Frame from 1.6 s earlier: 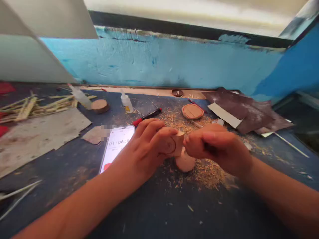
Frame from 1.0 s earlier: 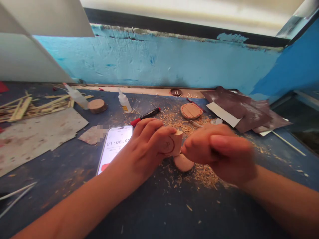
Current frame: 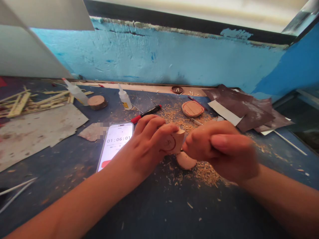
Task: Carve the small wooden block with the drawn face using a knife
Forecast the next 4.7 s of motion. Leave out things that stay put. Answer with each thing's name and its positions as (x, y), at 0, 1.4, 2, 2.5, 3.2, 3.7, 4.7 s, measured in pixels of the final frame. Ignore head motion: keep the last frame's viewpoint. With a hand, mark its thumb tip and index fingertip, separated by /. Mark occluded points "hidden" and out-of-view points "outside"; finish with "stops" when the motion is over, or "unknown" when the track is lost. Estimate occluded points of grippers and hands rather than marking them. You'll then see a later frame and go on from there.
small wooden block with drawn face: (174, 142) (173, 144) (173, 144) (174, 143) (175, 142) (174, 142) (179, 147)
carving knife with dark handle: hidden (207, 142) hidden hidden hidden hidden (213, 146)
left hand: (164, 145)/(176, 130) (164, 145)/(178, 132) (167, 146)/(178, 131) (166, 145)/(177, 130) (166, 145)/(178, 130) (165, 146)/(177, 131) (170, 149)/(182, 135)
right hand: (206, 144)/(222, 158) (204, 129)/(221, 148) (207, 121)/(219, 162) (220, 111)/(232, 158) (218, 108)/(226, 155) (212, 113)/(224, 155) unknown

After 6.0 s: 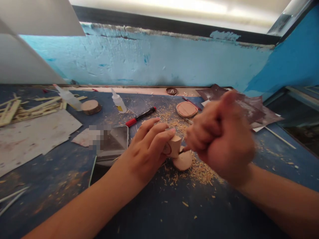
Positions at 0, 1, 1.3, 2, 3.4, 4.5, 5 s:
small wooden block with drawn face: (172, 147) (173, 148) (173, 147) (173, 147) (157, 137) (159, 135) (160, 140)
carving knife with dark handle: (185, 149) (186, 147) (189, 143) (186, 146) (197, 137) (186, 136) (191, 146)
left hand: (167, 150)/(175, 134) (167, 149)/(175, 134) (167, 149)/(174, 134) (168, 149)/(174, 135) (160, 153)/(153, 119) (163, 154)/(150, 121) (165, 155)/(151, 123)
right hand: (235, 80)/(227, 136) (218, 88)/(215, 134) (228, 82)/(224, 133) (228, 86)/(219, 138) (193, 143)/(180, 137) (183, 133)/(173, 134) (181, 147)/(165, 149)

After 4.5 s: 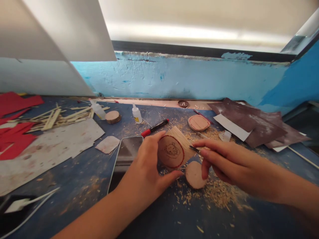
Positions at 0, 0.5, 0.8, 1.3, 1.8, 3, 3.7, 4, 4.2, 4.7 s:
small wooden block with drawn face: (175, 149) (176, 153) (177, 153) (189, 166) (176, 154) (177, 152) (187, 161) (174, 151) (175, 151) (180, 156)
carving knife with dark handle: (202, 153) (210, 164) (207, 162) (208, 153) (211, 166) (210, 163) (205, 152) (209, 168) (209, 167) (205, 163)
left hand: (178, 168)/(167, 135) (180, 170)/(170, 137) (180, 168)/(171, 137) (180, 172)/(184, 146) (179, 169)/(170, 138) (178, 166)/(171, 139) (180, 168)/(182, 144) (178, 164)/(166, 140) (178, 165)/(168, 140) (180, 165)/(177, 140)
right hand: (200, 150)/(189, 148) (199, 164)/(183, 165) (202, 160)/(191, 162) (199, 156)/(190, 151) (202, 163)/(193, 169) (203, 160)/(192, 159) (200, 152)/(190, 143) (202, 162)/(189, 159) (201, 163)/(189, 158) (194, 157)/(185, 151)

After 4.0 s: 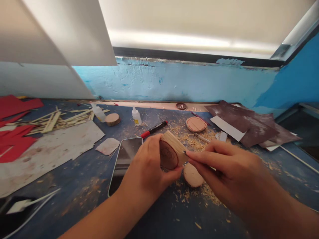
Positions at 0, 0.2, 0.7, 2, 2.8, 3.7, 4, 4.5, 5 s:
small wooden block with drawn face: (172, 151) (173, 151) (178, 155) (185, 160) (172, 151) (177, 153) (177, 154) (180, 157) (173, 151)
carving knife with dark handle: (204, 165) (205, 164) (200, 160) (202, 149) (206, 165) (208, 160) (207, 162) (203, 154) (212, 154)
left hand: (176, 164)/(165, 140) (176, 165)/(166, 140) (178, 165)/(175, 140) (178, 167)/(180, 144) (174, 163)/(167, 142) (173, 165)/(169, 138) (172, 166)/(170, 139) (172, 165)/(173, 140) (174, 165)/(166, 141)
right hand: (198, 160)/(186, 157) (198, 161)/(186, 156) (191, 155)/(182, 150) (196, 150)/(187, 142) (197, 161)/(188, 161) (201, 155)/(191, 154) (201, 157)/(190, 159) (195, 152)/(187, 147) (199, 151)/(190, 149)

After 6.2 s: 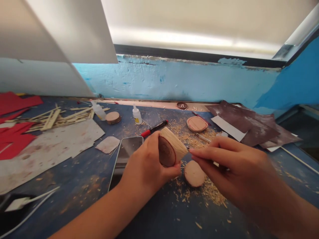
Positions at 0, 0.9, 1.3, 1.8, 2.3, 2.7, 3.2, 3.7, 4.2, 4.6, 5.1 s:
small wooden block with drawn face: (171, 147) (184, 161) (173, 148) (173, 148) (173, 148) (181, 156) (171, 148) (170, 147) (173, 149) (182, 157) (171, 149)
carving knife with dark handle: (209, 162) (195, 155) (204, 165) (202, 166) (203, 165) (202, 154) (210, 153) (208, 164) (199, 160) (198, 152) (211, 159)
left hand: (175, 160)/(163, 137) (181, 164)/(182, 148) (176, 159)/(164, 139) (175, 158)/(163, 140) (174, 157)/(163, 141) (176, 165)/(175, 143) (176, 161)/(162, 138) (174, 159)/(160, 138) (174, 161)/(167, 149) (177, 163)/(176, 142) (172, 160)/(161, 141)
right hand: (200, 156)/(190, 155) (191, 152)/(183, 154) (198, 159)/(187, 158) (195, 160)/(186, 160) (193, 159)/(184, 157) (195, 150)/(184, 140) (203, 155)/(194, 150) (203, 162)/(190, 158) (195, 156)/(185, 157) (192, 150)/(182, 145) (206, 157)/(193, 157)

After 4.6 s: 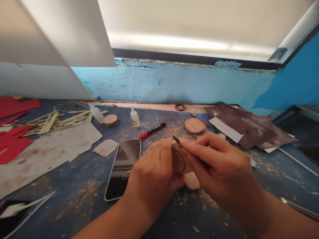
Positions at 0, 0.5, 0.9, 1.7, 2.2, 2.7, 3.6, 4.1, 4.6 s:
small wooden block with drawn face: (179, 159) (169, 152) (168, 151) (165, 152) (167, 152) (166, 150) (167, 152) (173, 155) (173, 154)
carving knife with dark handle: (194, 155) (207, 162) (207, 164) (204, 156) (209, 161) (206, 158) (207, 157) (201, 156) (203, 159)
left hand: (175, 166)/(173, 145) (170, 163)/(159, 143) (171, 163)/(159, 141) (173, 163)/(159, 141) (174, 165)/(160, 140) (171, 163)/(160, 143) (172, 165)/(161, 141) (174, 169)/(166, 140) (140, 150)/(123, 149)
right hand: (188, 153)/(178, 148) (202, 160)/(189, 160) (200, 161)/(187, 160) (199, 156)/(190, 156) (201, 161)/(195, 170) (196, 155)/(186, 155) (198, 160)/(189, 157) (190, 160)/(185, 151) (183, 159)/(179, 152)

